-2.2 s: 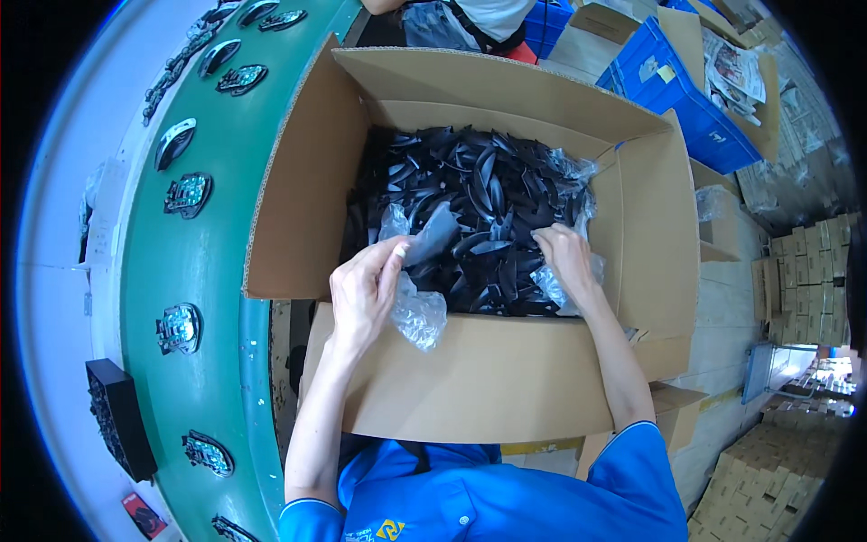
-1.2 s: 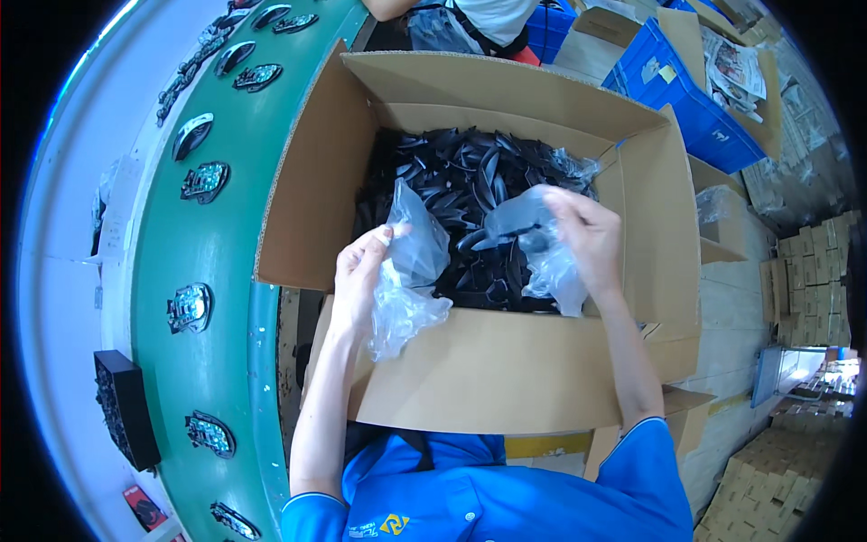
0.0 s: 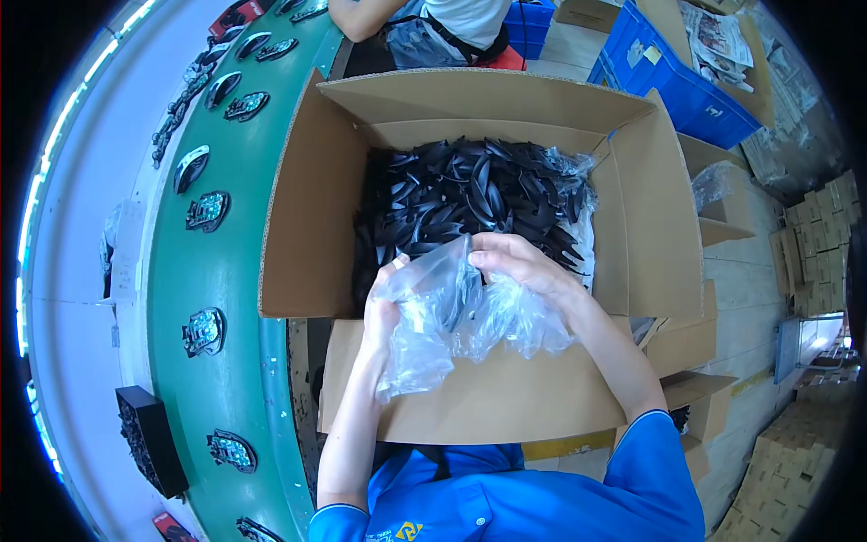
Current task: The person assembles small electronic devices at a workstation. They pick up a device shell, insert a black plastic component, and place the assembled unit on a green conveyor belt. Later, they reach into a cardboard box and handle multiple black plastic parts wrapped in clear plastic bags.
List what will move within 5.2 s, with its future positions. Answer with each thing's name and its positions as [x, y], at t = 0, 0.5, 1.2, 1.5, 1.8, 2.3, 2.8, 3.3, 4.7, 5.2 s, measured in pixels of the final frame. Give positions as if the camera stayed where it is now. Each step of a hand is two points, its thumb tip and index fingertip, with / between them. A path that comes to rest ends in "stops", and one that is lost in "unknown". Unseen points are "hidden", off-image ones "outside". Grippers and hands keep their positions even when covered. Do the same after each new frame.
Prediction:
bunch of clear plastic bags: [417, 332] [441, 347] [440, 345] [444, 344] [412, 308] [405, 285] [410, 303] [419, 308] [399, 302] [415, 304]
left hand: [396, 255]/[413, 270] [414, 280]/[414, 310] [433, 292]/[403, 308] [451, 284]/[444, 262] [387, 254]/[410, 277] [377, 253]/[410, 253] [389, 265]/[409, 272] [406, 265]/[425, 270] [426, 290]/[411, 265] [404, 267]/[419, 251]
right hand: [469, 258]/[454, 255] [474, 289]/[473, 285] [472, 257]/[469, 245] [445, 224]/[426, 227] [499, 202]/[492, 199] [462, 310]/[463, 275] [493, 258]/[487, 252] [486, 274]/[482, 294] [492, 275]/[494, 265] [458, 309]/[455, 292]

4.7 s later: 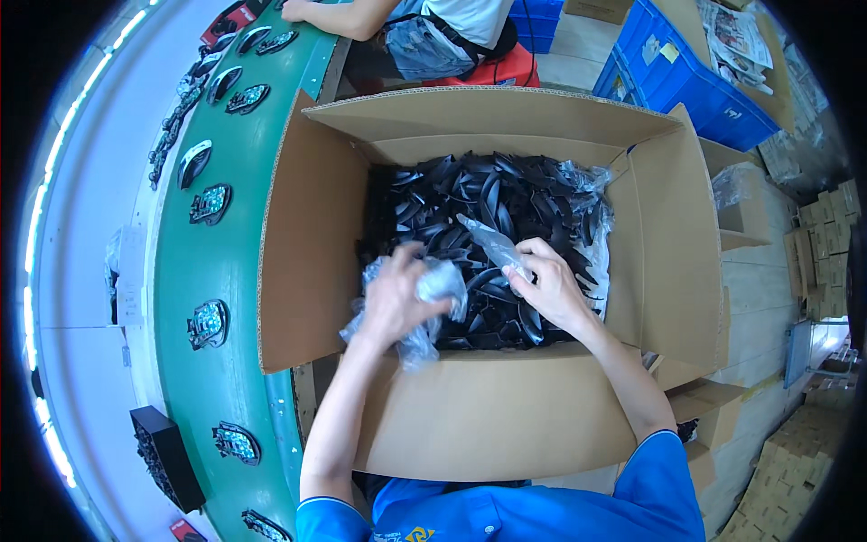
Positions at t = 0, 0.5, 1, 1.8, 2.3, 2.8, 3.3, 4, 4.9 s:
bunch of clear plastic bags: [413, 309] [430, 305] [419, 319] [401, 337] [402, 339] [420, 339] [419, 343] [411, 345] [402, 360]
bundle of bagged black parts: hidden hidden hidden [602, 226] [588, 248] [588, 271] [592, 284] [504, 305] [495, 310]
left hand: [441, 295]/[424, 270] [418, 265]/[432, 251] [409, 275]/[413, 271] [389, 293]/[389, 299] [390, 298]/[394, 300] [412, 299]/[415, 298] [424, 304]/[422, 303] [426, 312]/[420, 299] [429, 344]/[412, 329]
right hand: [510, 274]/[512, 264] [477, 308]/[472, 290] [520, 294]/[508, 274] [577, 233]/[580, 210] [582, 285]/[594, 247] [557, 285]/[582, 238] [599, 311]/[608, 276] [518, 287]/[529, 244] [551, 267]/[547, 258]

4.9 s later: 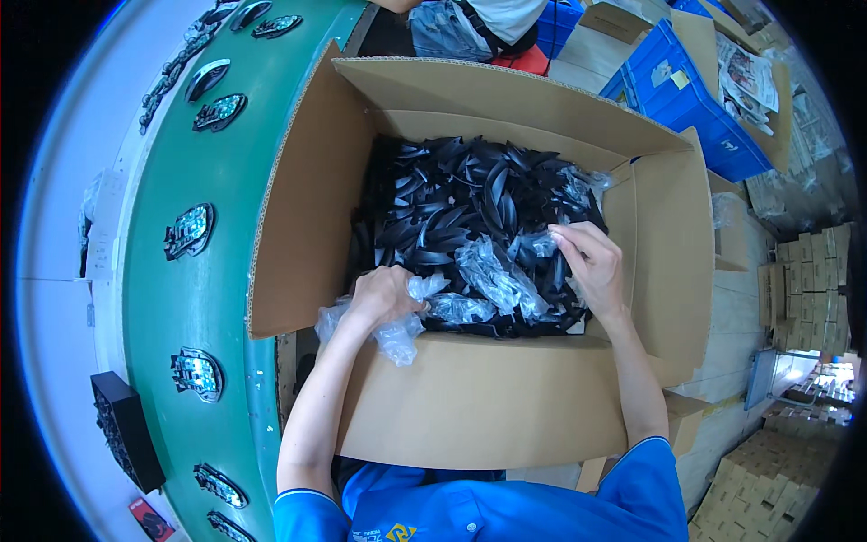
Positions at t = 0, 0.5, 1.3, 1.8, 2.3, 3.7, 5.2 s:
black part in clear bag: [458, 309] [458, 309] [442, 307] [413, 277] hidden hidden hidden
small bunch of clear plastic bags: [536, 245] [556, 256] [570, 239] [503, 258] [537, 254] [534, 280] [539, 263]
left hand: [421, 308]/[404, 292] [410, 290]/[401, 261] [405, 284]/[396, 276] [385, 275]/[384, 253] [399, 253]/[387, 241] [410, 278]/[404, 263] [396, 271]/[387, 273]
right hand: [562, 238]/[560, 229] [595, 228]/[594, 224] [599, 195]/[589, 194] [487, 256]/[495, 240] [548, 235]/[541, 226] [499, 252]/[514, 250] [545, 233]/[546, 229]

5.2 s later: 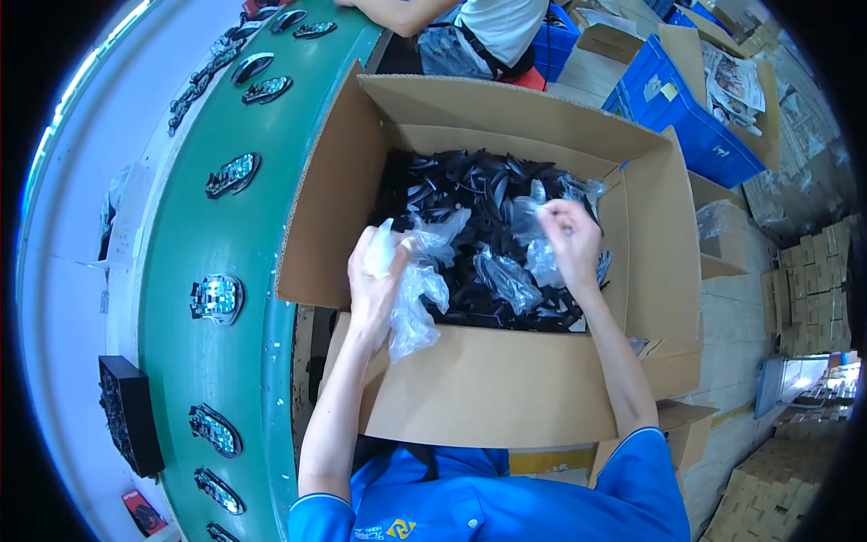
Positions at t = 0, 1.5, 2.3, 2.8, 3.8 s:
bunch of clear plastic bags: [412, 295] [450, 292] [426, 282] [380, 311] [412, 334]
small bunch of clear plastic bags: [539, 241] [573, 280] [591, 269] [518, 326] [501, 375]
left hand: [409, 243]/[401, 246] [483, 259]/[457, 252] [419, 252]/[413, 254] [335, 259]/[353, 263] [388, 286]/[389, 282]
right hand: [543, 213]/[544, 211] [574, 223]/[573, 225] [607, 223]/[603, 225] [502, 279]/[495, 277] [481, 321]/[474, 307]

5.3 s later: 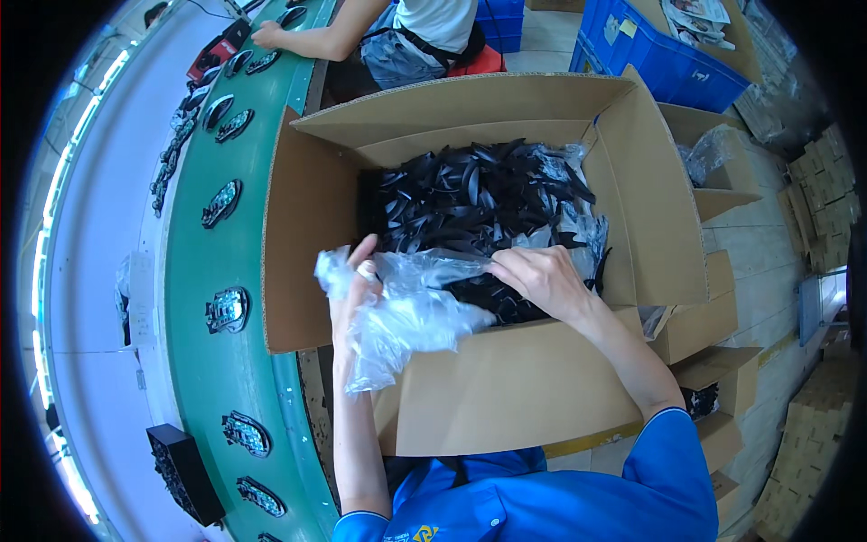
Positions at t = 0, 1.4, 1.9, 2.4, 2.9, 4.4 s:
bunch of clear plastic bags: [396, 314] [415, 329] [424, 334] [429, 320] [447, 330] [466, 330]
small bunch of clear plastic bags: [467, 267] [506, 298] [496, 275] [594, 203] [616, 288] [580, 251]
left hand: [370, 264]/[375, 246] [424, 286]/[425, 283] [442, 304]/[433, 288] [437, 293]/[420, 266] [458, 298]/[452, 281] [499, 316]/[472, 259]
right hand: [495, 272]/[504, 263] [464, 265]/[461, 242] [481, 240]/[473, 234] [607, 162]/[617, 171] [584, 263]/[585, 267] [520, 248]/[517, 248]

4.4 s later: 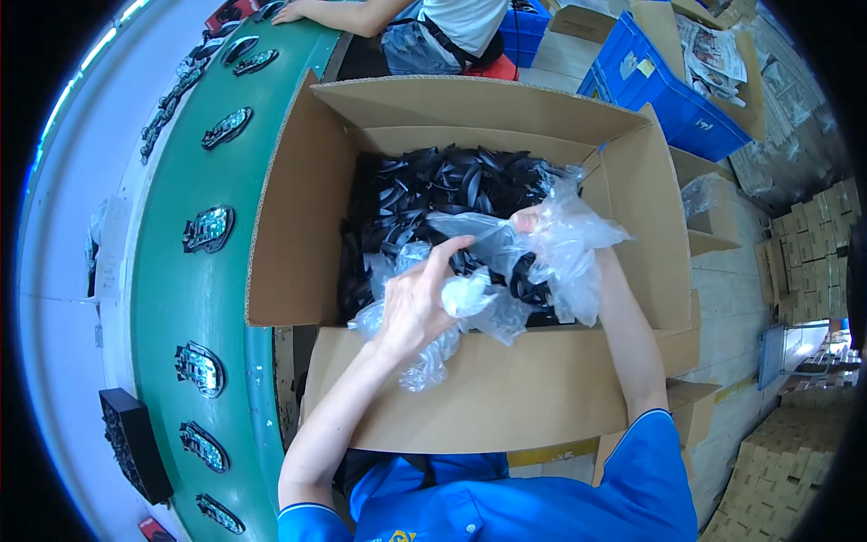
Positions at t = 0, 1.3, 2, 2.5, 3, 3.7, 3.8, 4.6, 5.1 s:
bunch of clear plastic bags: [447, 309] [395, 311] [417, 329] [424, 332] [418, 337] [392, 336] [392, 336] [372, 336] [369, 334]
small bunch of clear plastic bags: [569, 247] [563, 290] [564, 289] [542, 315] [530, 336] [454, 288] [455, 287] [468, 289] [483, 293]
left hand: [482, 300]/[463, 237] [360, 284]/[378, 273] [418, 307]/[407, 287] [419, 299]/[421, 281] [427, 287]/[424, 281] [397, 302]/[395, 272] [396, 301]/[390, 268] [353, 295]/[358, 279] [344, 298]/[354, 277]
right hand: [511, 235]/[507, 236] [563, 257]/[570, 262] [516, 249]/[528, 262] [512, 256]/[504, 270] [484, 308]/[490, 298] [434, 248]/[448, 233] [438, 248]/[448, 235] [434, 250]/[445, 234] [458, 256]/[461, 251]

